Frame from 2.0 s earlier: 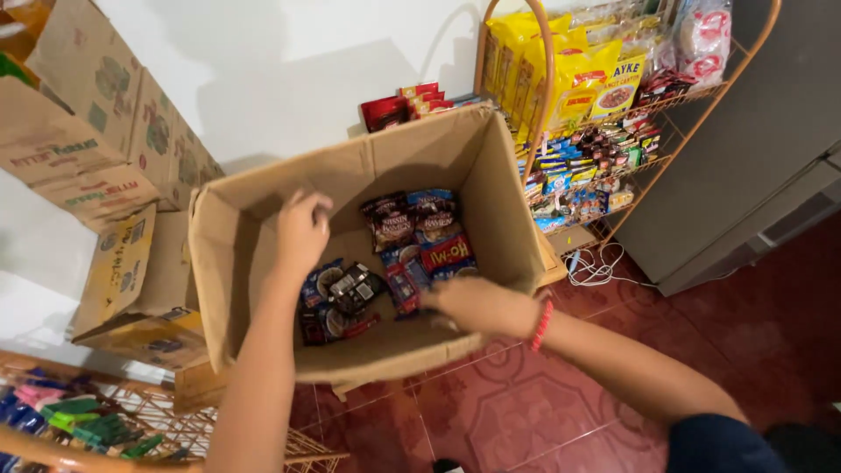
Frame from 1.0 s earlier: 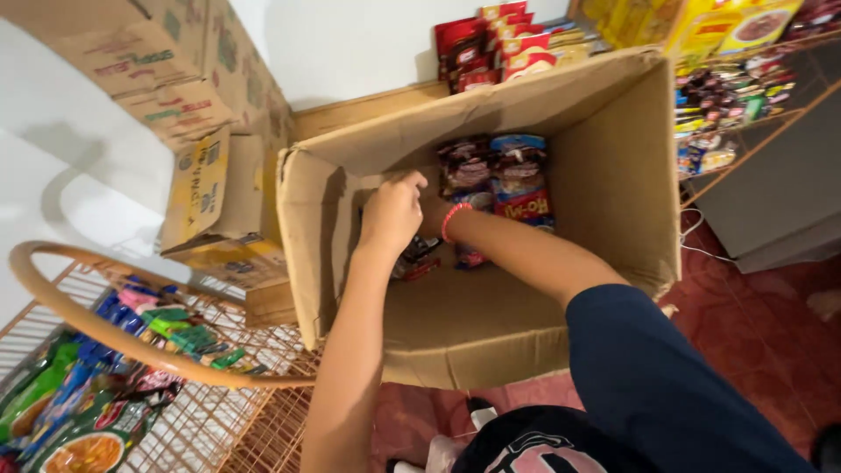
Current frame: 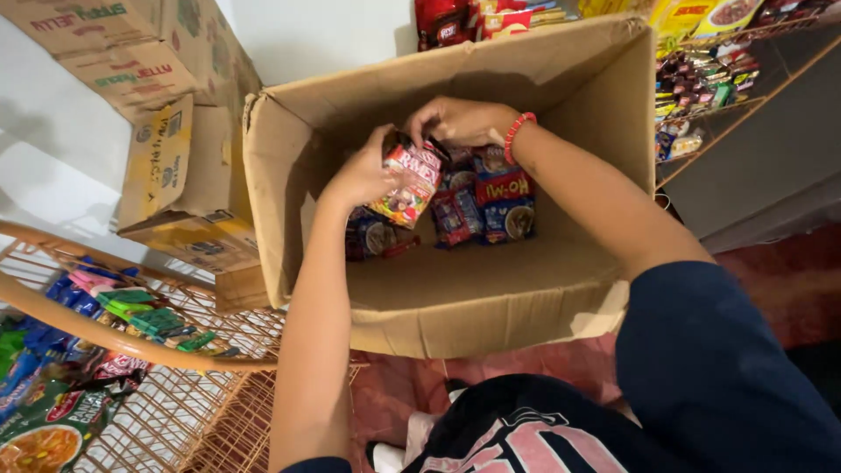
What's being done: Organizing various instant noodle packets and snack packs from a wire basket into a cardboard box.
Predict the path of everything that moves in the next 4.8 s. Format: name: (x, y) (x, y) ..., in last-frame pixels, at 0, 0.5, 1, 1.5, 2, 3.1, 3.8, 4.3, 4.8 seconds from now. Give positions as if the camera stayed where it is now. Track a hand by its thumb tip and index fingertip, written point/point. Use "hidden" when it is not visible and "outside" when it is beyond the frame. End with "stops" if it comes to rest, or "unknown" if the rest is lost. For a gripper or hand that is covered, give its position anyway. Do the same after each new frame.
black and red Nissin Ramen packet: (410, 181) (401, 180) (399, 187) (396, 181) (434, 146) (342, 167) outside outside outside
red and blue Ho-Mi packet: (456, 215) (460, 221) (461, 231) (457, 224) (495, 193) (406, 203) outside (87, 445) (89, 413)
left hand: (415, 179)/(390, 122) (393, 173)/(397, 124) (384, 178)/(400, 142) (382, 189)/(396, 140) (396, 144)/(417, 130) (363, 200)/(374, 183) outside outside outside
right hand: (437, 146)/(422, 148) (464, 218)/(436, 205) (462, 230)/(450, 213) (457, 209)/(443, 199) (537, 205)/(507, 193) (476, 179)/(476, 195) outside/(134, 455) (146, 398)/(121, 403) (148, 386)/(91, 391)

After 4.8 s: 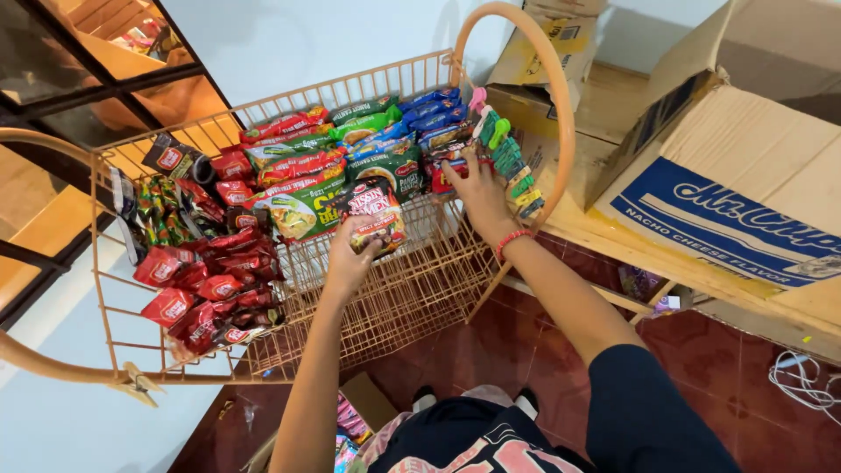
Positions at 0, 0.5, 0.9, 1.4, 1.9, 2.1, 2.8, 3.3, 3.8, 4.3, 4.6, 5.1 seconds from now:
black and red Nissin Ramen packet: (374, 214) (392, 223) (425, 225) (469, 203) (459, 201) (461, 197) (460, 195) (461, 200) (452, 201) stops
left hand: (380, 243)/(371, 222) (398, 253)/(389, 227) (426, 248)/(405, 193) (458, 203)/(481, 178) (439, 207)/(450, 181) (438, 209)/(455, 180) (448, 219)/(454, 181) (433, 226)/(444, 193) (607, 268)/(648, 254) outside outside (832, 146)/(837, 145)
right hand: (469, 189)/(446, 163) (467, 203)/(454, 159) (462, 210)/(468, 189) (475, 224)/(485, 188) (462, 222)/(469, 183) (458, 221)/(475, 179) (476, 214)/(476, 179) (486, 242)/(479, 220) (735, 280)/(734, 257) outside outside outside

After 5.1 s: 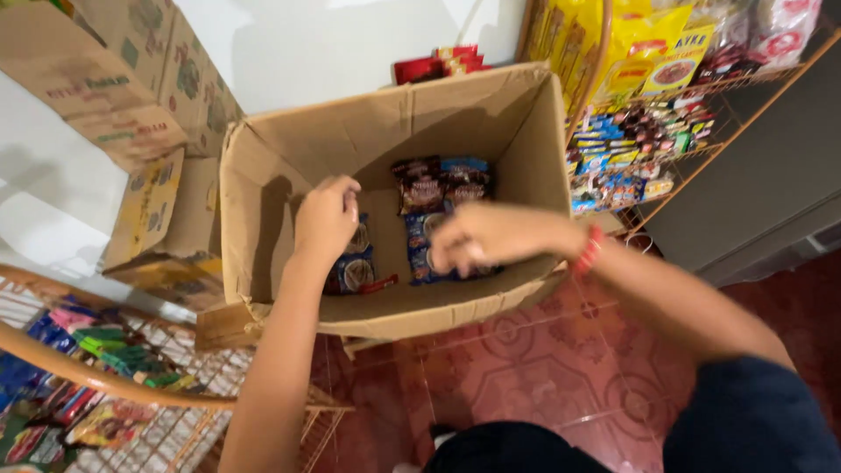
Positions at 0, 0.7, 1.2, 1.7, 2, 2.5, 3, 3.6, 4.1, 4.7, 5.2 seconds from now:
dark blue noodle packet: (357, 238) (357, 238) (365, 233) (345, 192) (329, 192) (329, 193) (329, 180) (271, 180) (228, 402) outside (113, 457)
dark blue noodle packet: (352, 275) (352, 275) (352, 275) (352, 275) (352, 275) (370, 280) (373, 258) (375, 134) (284, 314) outside outside
left hand: (349, 195)/(356, 189) (323, 197)/(327, 190) (325, 201)/(330, 189) (340, 204)/(311, 149) (331, 203)/(299, 152) (332, 205)/(300, 154) (331, 190)/(295, 134) (276, 185)/(204, 154) (230, 407)/(195, 388) outside outside
right hand: (459, 265)/(448, 270) (365, 228)/(360, 213) (374, 240)/(379, 230) (358, 191)/(347, 187) (371, 250)/(352, 226) (385, 290)/(361, 261) (380, 255)/(373, 246) (395, 148)/(395, 112) (318, 320)/(278, 281) outside outside

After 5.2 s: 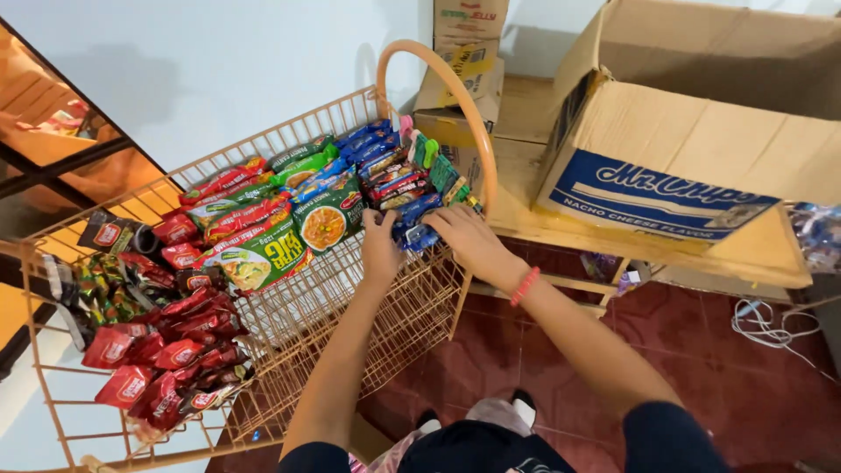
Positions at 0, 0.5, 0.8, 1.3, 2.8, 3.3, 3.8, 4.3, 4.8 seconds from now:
left hand: (397, 242)/(396, 216) (402, 249)/(402, 221) (408, 251)/(399, 217) (413, 254)/(398, 224) (417, 248)/(419, 230) (595, 210)/(618, 199) (781, 79)/(799, 74) (714, 90)/(719, 89) (692, 113)/(699, 110)
right hand: (453, 240)/(427, 218) (442, 238)/(417, 216) (427, 254)/(432, 226) (424, 252)/(430, 221) (465, 263)/(452, 239) (733, 170)/(735, 153) outside (814, 174)/(807, 181) (720, 130)/(719, 123)

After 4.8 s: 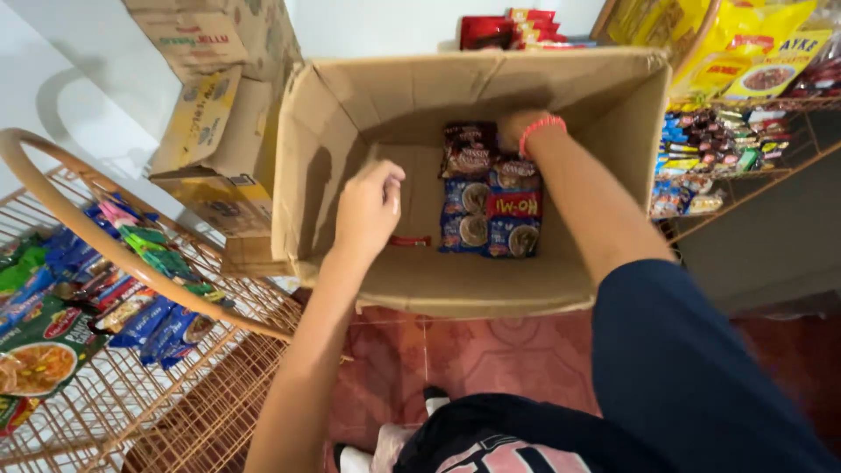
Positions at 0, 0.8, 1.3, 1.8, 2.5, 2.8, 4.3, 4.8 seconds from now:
light blue Nissin Ramen packet: (516, 145) (445, 184) (410, 190) (415, 186) (413, 99) (415, 86) (145, 370) (188, 338)
red and blue Ho-Mi packet: (514, 204) (514, 204) (514, 204) (515, 204) (522, 165) (525, 145) (152, 413) (146, 449)
left hand: (392, 178)/(398, 173) (404, 201)/(381, 150) (412, 203)/(380, 142) (416, 196)/(380, 141) (411, 109)/(359, 61) (417, 88)/(367, 47) (157, 379)/(134, 362) (176, 347)/(185, 320)
right hand: (501, 138)/(503, 128) (459, 166)/(452, 161) (470, 188)/(455, 183) (505, 200)/(505, 197) (525, 160)/(533, 150) (540, 147)/(553, 141) (246, 353)/(275, 305) (247, 391)/(284, 332)

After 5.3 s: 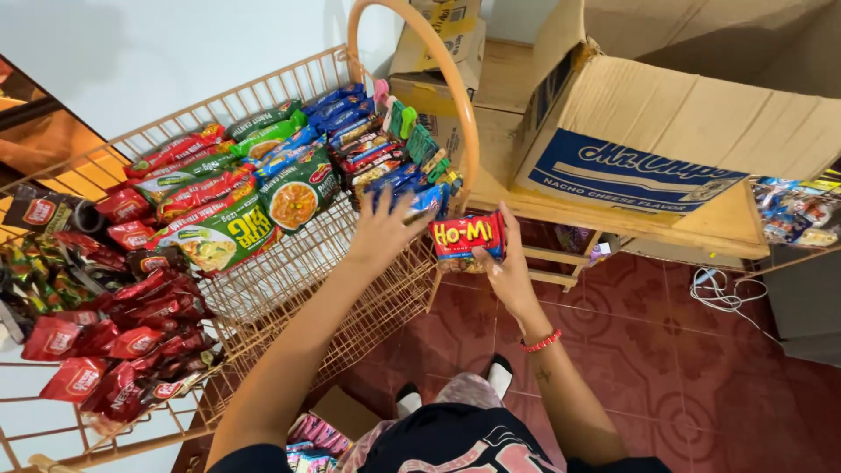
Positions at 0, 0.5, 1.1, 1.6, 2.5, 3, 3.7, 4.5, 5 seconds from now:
red and blue Ho-Mi packet: (468, 240) (476, 239) (441, 231) (438, 222) (453, 232) (306, 233) (289, 203) (296, 190) (318, 203)
left hand: (411, 234)/(433, 209) (400, 238)/(416, 228) (401, 242)/(424, 220) (397, 244)/(400, 231) (382, 244)/(380, 214) (300, 254)/(280, 227) (278, 222)/(253, 216) (277, 219)/(267, 216) (339, 239)/(344, 227)
right hand: (474, 248)/(502, 205) (487, 245)/(516, 200) (466, 227)/(464, 210) (464, 221)/(459, 197) (468, 238)/(493, 216) (331, 231)/(334, 197) (317, 232)/(292, 194) (329, 228)/(314, 207) (415, 251)/(402, 241)

